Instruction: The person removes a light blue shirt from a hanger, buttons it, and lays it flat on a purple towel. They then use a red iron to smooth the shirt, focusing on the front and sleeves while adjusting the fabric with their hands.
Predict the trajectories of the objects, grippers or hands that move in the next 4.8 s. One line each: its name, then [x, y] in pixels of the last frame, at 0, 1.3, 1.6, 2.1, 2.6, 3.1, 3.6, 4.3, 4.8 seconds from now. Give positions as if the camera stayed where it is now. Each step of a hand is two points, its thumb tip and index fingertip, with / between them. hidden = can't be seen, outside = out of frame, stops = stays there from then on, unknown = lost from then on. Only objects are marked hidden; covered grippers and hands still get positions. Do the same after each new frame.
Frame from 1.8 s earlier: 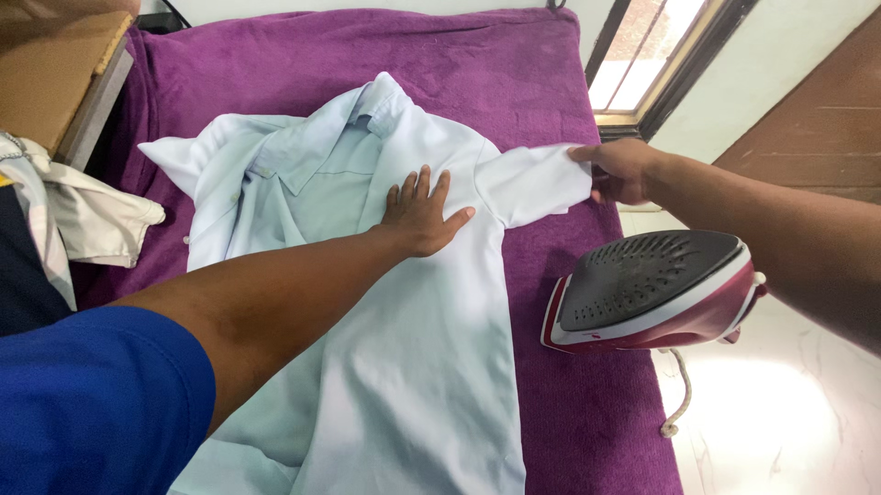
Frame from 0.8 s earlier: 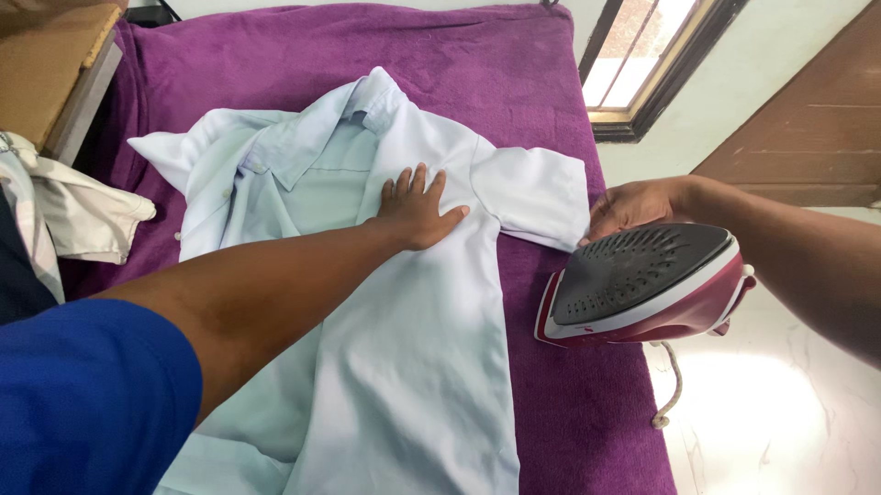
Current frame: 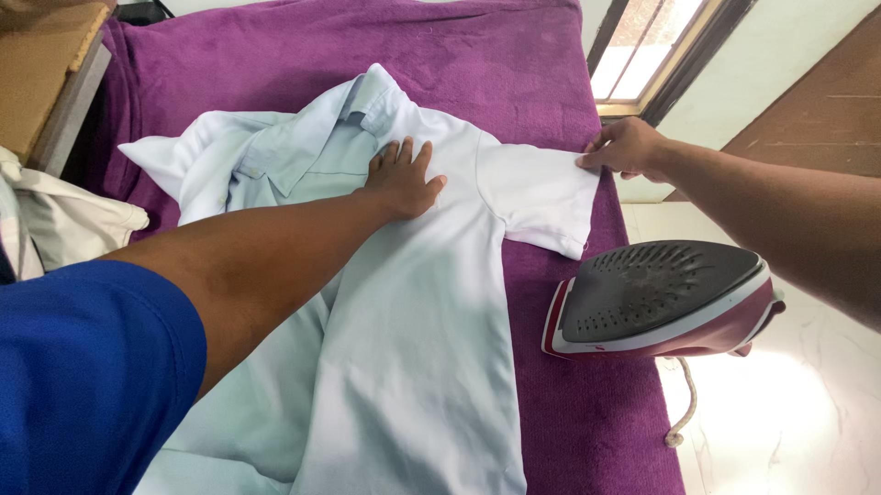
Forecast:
light blue shirt: [372, 302] [348, 352] [347, 369] [345, 406] [336, 416] [333, 433] [335, 434] [336, 424] [326, 399]
left hand: [440, 181]/[425, 142] [366, 275]/[359, 277] [360, 303]/[360, 303] [348, 384]/[349, 377] [321, 373]/[324, 368] [320, 403]/[319, 393] [331, 411]/[327, 389] [324, 397]/[316, 396] [269, 263]/[270, 267]
right hand: [580, 163]/[592, 161] [486, 259]/[488, 257] [499, 381]/[523, 390] [493, 456]/[516, 459] [531, 493]/[536, 488] outside outside outside [461, 310]/[465, 300]

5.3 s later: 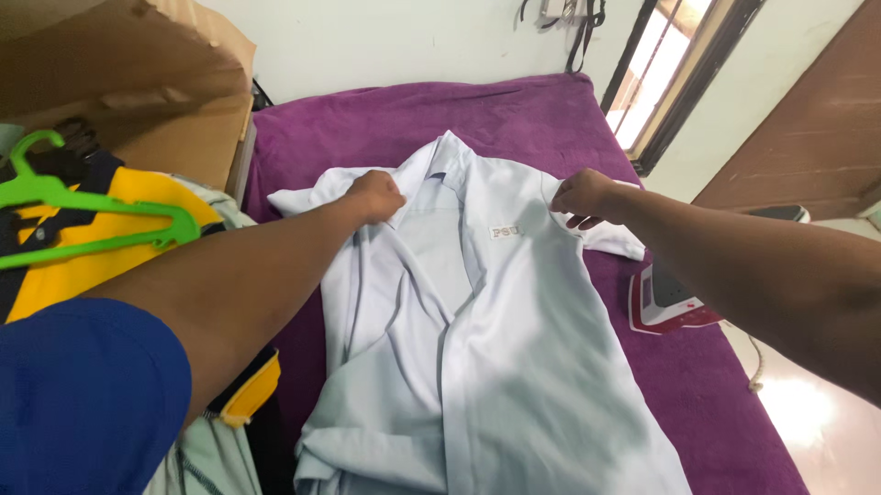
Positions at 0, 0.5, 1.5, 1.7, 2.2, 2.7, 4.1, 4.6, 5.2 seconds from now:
light blue shirt: [461, 330] [462, 310] [461, 299] [458, 295] [451, 291] [449, 304] [471, 363] [482, 362] [482, 379]
left hand: [405, 200]/[396, 201] [442, 183]/[428, 162] [450, 149]/[442, 137] [460, 159]/[437, 130] [460, 218]/[462, 194] [467, 251]/[458, 219] [484, 475]/[474, 476] [489, 433]/[456, 457] [487, 481]/[487, 481]
right hand: [552, 206]/[554, 207] [544, 192]/[549, 177] [548, 162]/[551, 161] [576, 158]/[572, 157] [627, 168]/[640, 175] [584, 196]/[597, 199] [644, 442]/[668, 435] [676, 443]/[673, 462] [657, 471]/[649, 477]

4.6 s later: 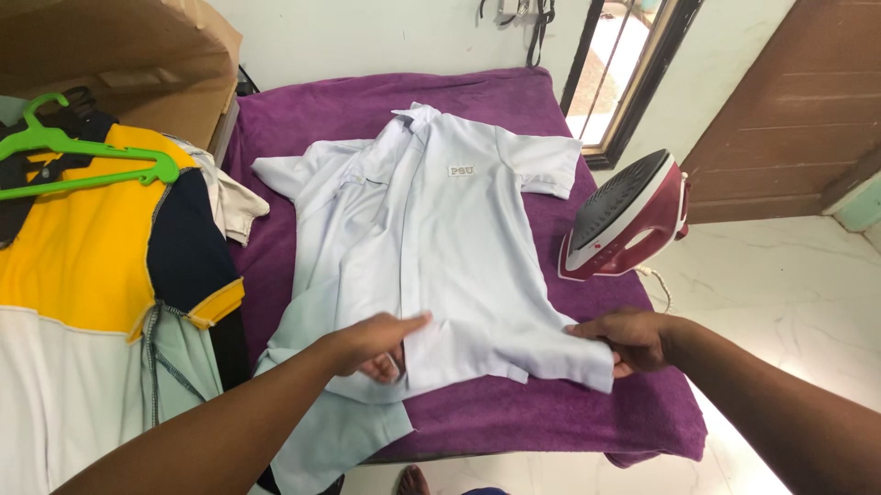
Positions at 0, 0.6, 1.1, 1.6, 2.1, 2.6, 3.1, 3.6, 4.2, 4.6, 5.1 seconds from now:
light blue shirt: [420, 268] [413, 273] [409, 273] [409, 275] [403, 280] [407, 281] [413, 278] [412, 276] [412, 285] [411, 280] [413, 272]
left hand: [421, 319]/[397, 346] [411, 343]/[417, 354] [408, 318]/[413, 332] [431, 361]/[428, 387] [405, 383]/[399, 400] [398, 374]/[398, 393] [394, 352]/[388, 365] [404, 367]/[398, 380] [409, 397]/[384, 406] [416, 328]/[412, 312] [409, 319]/[404, 303]
right hand: [568, 330]/[570, 351] [543, 339]/[542, 350] [518, 344]/[520, 351] [524, 364]/[548, 358] [523, 367]/[533, 348] [567, 346]/[553, 345] [540, 342]/[546, 358] [542, 341]/[536, 352] [573, 399]/[591, 406] [543, 350]/[541, 327] [676, 246]/[681, 227]

